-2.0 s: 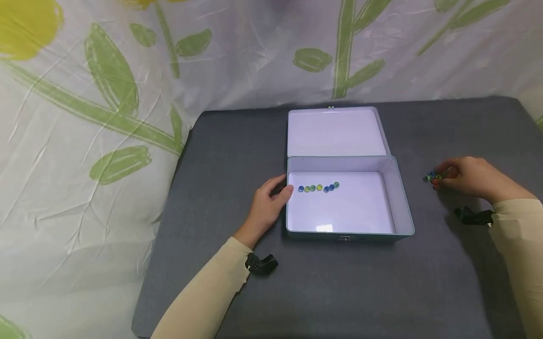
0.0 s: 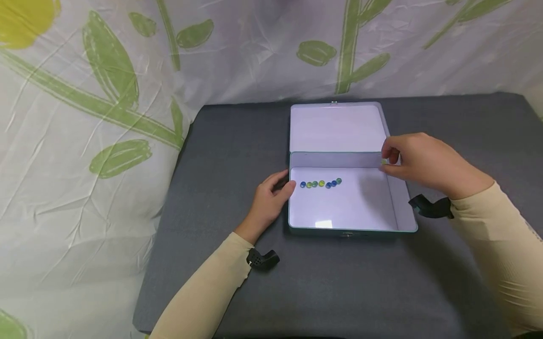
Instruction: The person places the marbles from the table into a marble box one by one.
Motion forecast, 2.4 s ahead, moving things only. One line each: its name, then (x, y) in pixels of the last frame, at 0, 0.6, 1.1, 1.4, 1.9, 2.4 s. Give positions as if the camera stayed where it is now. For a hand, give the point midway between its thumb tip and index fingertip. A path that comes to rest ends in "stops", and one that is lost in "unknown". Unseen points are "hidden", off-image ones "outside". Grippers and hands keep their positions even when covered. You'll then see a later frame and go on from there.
yellow-green glass marble: (384, 162) (342, 171) (343, 176) (341, 178) stops
right hand: (378, 167) (339, 177) (339, 176) (339, 178) (339, 178) (358, 171)

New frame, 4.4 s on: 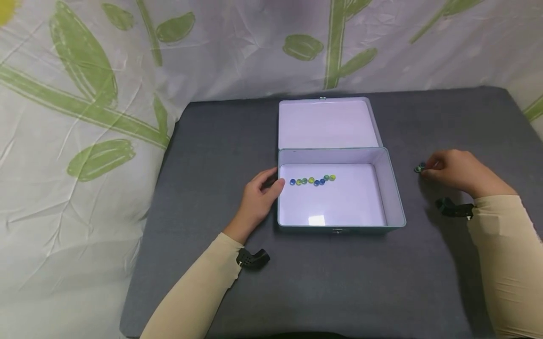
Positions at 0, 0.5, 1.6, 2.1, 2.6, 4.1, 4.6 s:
red glass marble: hidden hidden (410, 153) (391, 150) (364, 151) (317, 170) (315, 176)
right hand: (420, 171) (419, 173) (405, 154) (388, 151) (361, 155) (312, 175) (312, 179)

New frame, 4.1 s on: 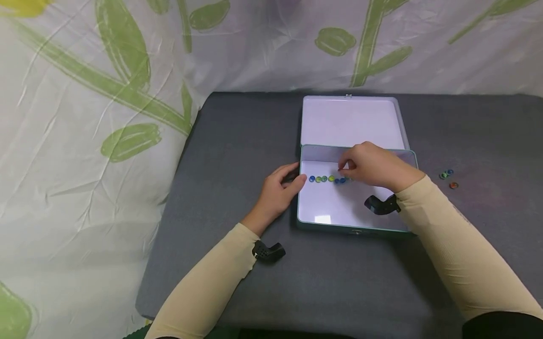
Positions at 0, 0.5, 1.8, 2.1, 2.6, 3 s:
right hand: (335, 174) (334, 177) (347, 167) (358, 163) (391, 155) (415, 155)

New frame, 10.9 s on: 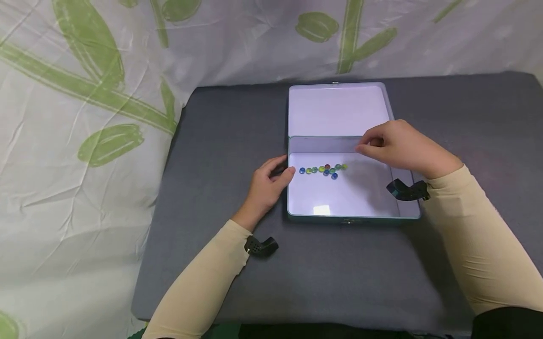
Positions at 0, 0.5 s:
right hand: (352, 152) (383, 139)

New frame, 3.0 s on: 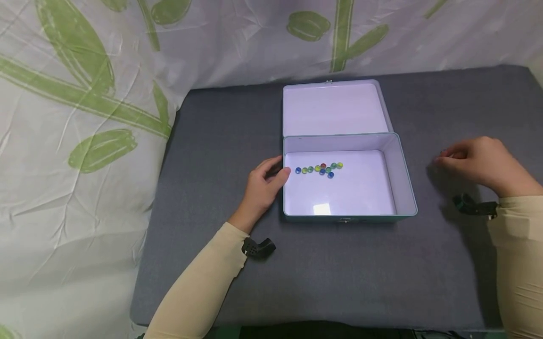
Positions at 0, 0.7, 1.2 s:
orange-red glass marble: (436, 158) (411, 140) (365, 145)
right hand: (433, 160) (405, 141) (360, 149)

